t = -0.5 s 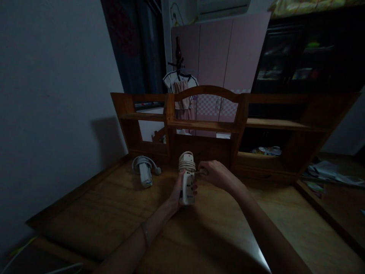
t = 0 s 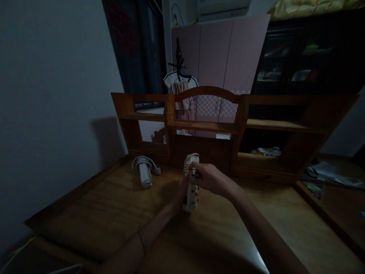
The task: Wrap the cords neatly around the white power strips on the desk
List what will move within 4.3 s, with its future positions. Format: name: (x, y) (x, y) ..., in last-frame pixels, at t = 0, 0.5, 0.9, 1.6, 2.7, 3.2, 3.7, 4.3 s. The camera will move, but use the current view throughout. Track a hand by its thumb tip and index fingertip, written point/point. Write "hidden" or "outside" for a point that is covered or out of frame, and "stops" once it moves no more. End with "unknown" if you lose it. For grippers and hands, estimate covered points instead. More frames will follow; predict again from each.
cream power strip with wrapped cord: (191, 182) (187, 177) (190, 175) (189, 179) (201, 181) (205, 187) (203, 196) (201, 184)
left hand: (190, 174)/(198, 187) (182, 172)/(194, 180) (193, 176)/(192, 171) (192, 178)/(192, 174) (197, 180)/(195, 174) (196, 180)/(198, 177) (204, 195)/(188, 162) (202, 191)/(184, 163)
right hand: (195, 180)/(191, 174) (191, 177)/(184, 171) (200, 175)/(196, 170) (201, 175)/(199, 176) (205, 170)/(203, 173) (207, 177)/(207, 180) (203, 186)/(205, 187) (198, 188)/(204, 181)

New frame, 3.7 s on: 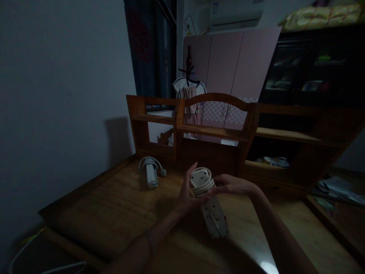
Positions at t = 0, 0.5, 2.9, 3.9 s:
cream power strip with wrapped cord: (210, 202) (208, 190) (257, 204) (258, 205)
left hand: (212, 201)/(196, 166) (210, 197)/(192, 168) (202, 183)/(191, 168) (196, 182)/(197, 193)
right hand: (212, 192)/(213, 193) (205, 194)/(211, 186) (258, 183)/(268, 192) (209, 203)/(213, 214)

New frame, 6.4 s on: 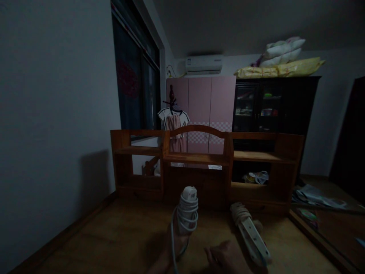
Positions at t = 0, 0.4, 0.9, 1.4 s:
white power strip with grey-white cord: (186, 216) (184, 215) (173, 213) (183, 216)
right hand: (208, 248)/(214, 262) (208, 242)/(212, 255) (167, 222)/(169, 220) (195, 191)/(198, 192)

